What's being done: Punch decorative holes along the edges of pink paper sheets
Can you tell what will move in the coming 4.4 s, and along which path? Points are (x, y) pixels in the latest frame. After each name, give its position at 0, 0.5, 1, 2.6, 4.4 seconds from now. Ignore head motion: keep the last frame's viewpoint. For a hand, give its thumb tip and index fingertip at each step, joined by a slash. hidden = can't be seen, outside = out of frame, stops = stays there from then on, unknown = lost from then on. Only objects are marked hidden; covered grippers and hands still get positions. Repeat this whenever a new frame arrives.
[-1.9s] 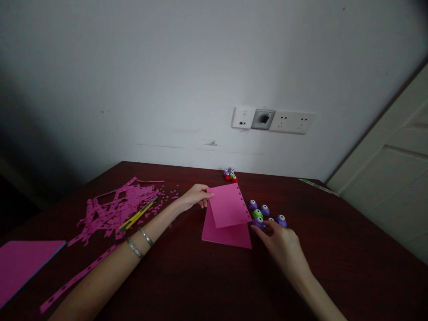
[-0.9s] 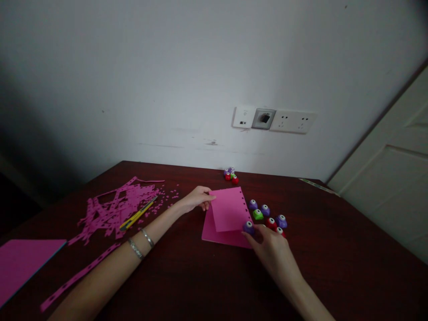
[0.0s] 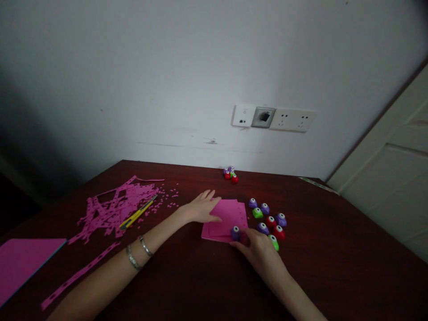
left hand: (221, 221)/(221, 198) (218, 235)/(221, 205) (218, 235)/(223, 207) (238, 234)/(221, 241) (239, 236)/(224, 242)
right hand: (235, 241)/(240, 240) (238, 241)/(239, 245) (236, 242)/(236, 246) (228, 231)/(241, 244) (225, 234)/(241, 239)

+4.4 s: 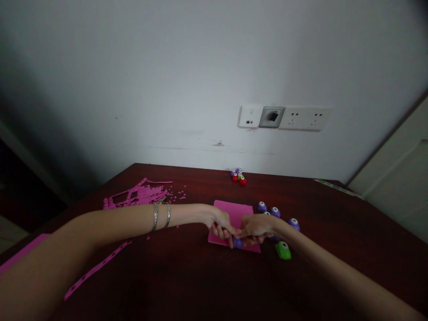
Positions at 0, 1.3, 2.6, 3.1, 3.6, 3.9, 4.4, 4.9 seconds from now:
purple craft punch: (237, 243) (238, 244) (237, 241) (238, 240) (236, 241) (239, 250) (303, 248) (302, 257)
left hand: (246, 240)/(230, 246) (238, 247)/(231, 233) (239, 253)/(233, 237) (227, 235)/(228, 227) stops
right hand: (231, 237)/(248, 243) (235, 236)/(247, 246) (237, 234)/(252, 244) (232, 245)/(245, 252) (235, 246)/(242, 254) (239, 255)/(246, 263) (296, 252)/(311, 270) (297, 259)/(307, 274)

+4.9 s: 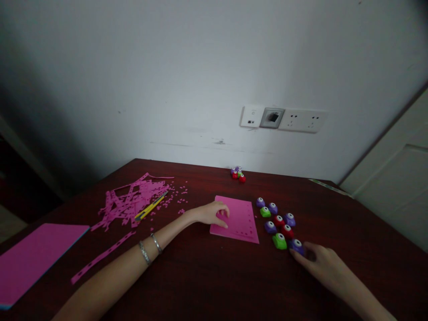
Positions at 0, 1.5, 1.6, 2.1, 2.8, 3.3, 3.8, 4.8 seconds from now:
red craft punch: (235, 175) (235, 175) (235, 175) (235, 175) (235, 173) (233, 171) (227, 183) (233, 211)
left hand: (228, 229)/(228, 219) (229, 220)/(228, 217) (231, 208)/(229, 207) (235, 178)/(232, 175) (236, 179)/(234, 176) (236, 176)/(234, 175) (230, 189)/(229, 183) (233, 218)/(236, 209)
right hand: (292, 249)/(301, 262) (243, 231)/(239, 223) (243, 232)/(239, 223) (244, 232)/(239, 224) (243, 231)/(238, 222) (244, 231)/(238, 222) (245, 231)/(238, 223) (241, 209)/(245, 220)

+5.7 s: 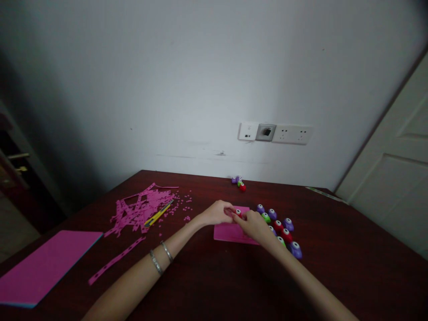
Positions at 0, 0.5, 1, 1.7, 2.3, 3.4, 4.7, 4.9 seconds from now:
pink paper sheet with punched edge: (235, 227) (235, 227) (235, 227) (235, 227) (235, 227) (236, 220) (236, 210) (235, 208)
red craft punch: (239, 215) (245, 220) (242, 237) (241, 237) (240, 238) (240, 239) (249, 231) (250, 232)
left hand: (233, 222)/(238, 216) (226, 208)/(226, 203) (224, 217)/(221, 201) (225, 217)/(220, 206) (225, 217)/(221, 205) (225, 213)/(223, 203) (223, 200)/(220, 202) (223, 200)/(220, 201)
right hand: (233, 214)/(243, 229) (240, 219)/(247, 232) (241, 241)/(241, 244) (240, 241)/(240, 245) (240, 242)/(240, 246) (240, 243)/(240, 246) (247, 235)/(254, 245) (248, 235)/(255, 244)

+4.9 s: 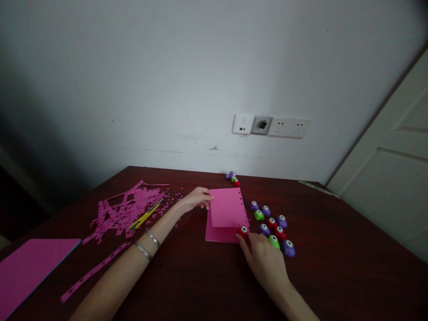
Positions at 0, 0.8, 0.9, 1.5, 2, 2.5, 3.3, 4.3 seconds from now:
pink paper sheet with punched edge: (228, 208) (228, 205) (228, 205) (228, 205) (228, 205) (228, 207) (232, 211) (233, 215)

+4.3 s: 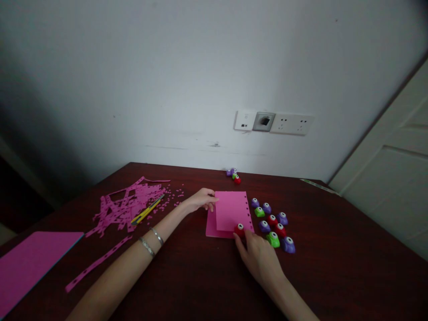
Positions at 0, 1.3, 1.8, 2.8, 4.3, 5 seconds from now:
left hand: (220, 201)/(217, 201) (225, 231)/(225, 208) unknown
right hand: (239, 235)/(243, 242) (239, 240)/(240, 238) (237, 239)/(237, 236) (236, 231)/(240, 236) (232, 229)/(242, 240) (230, 226)/(242, 236)

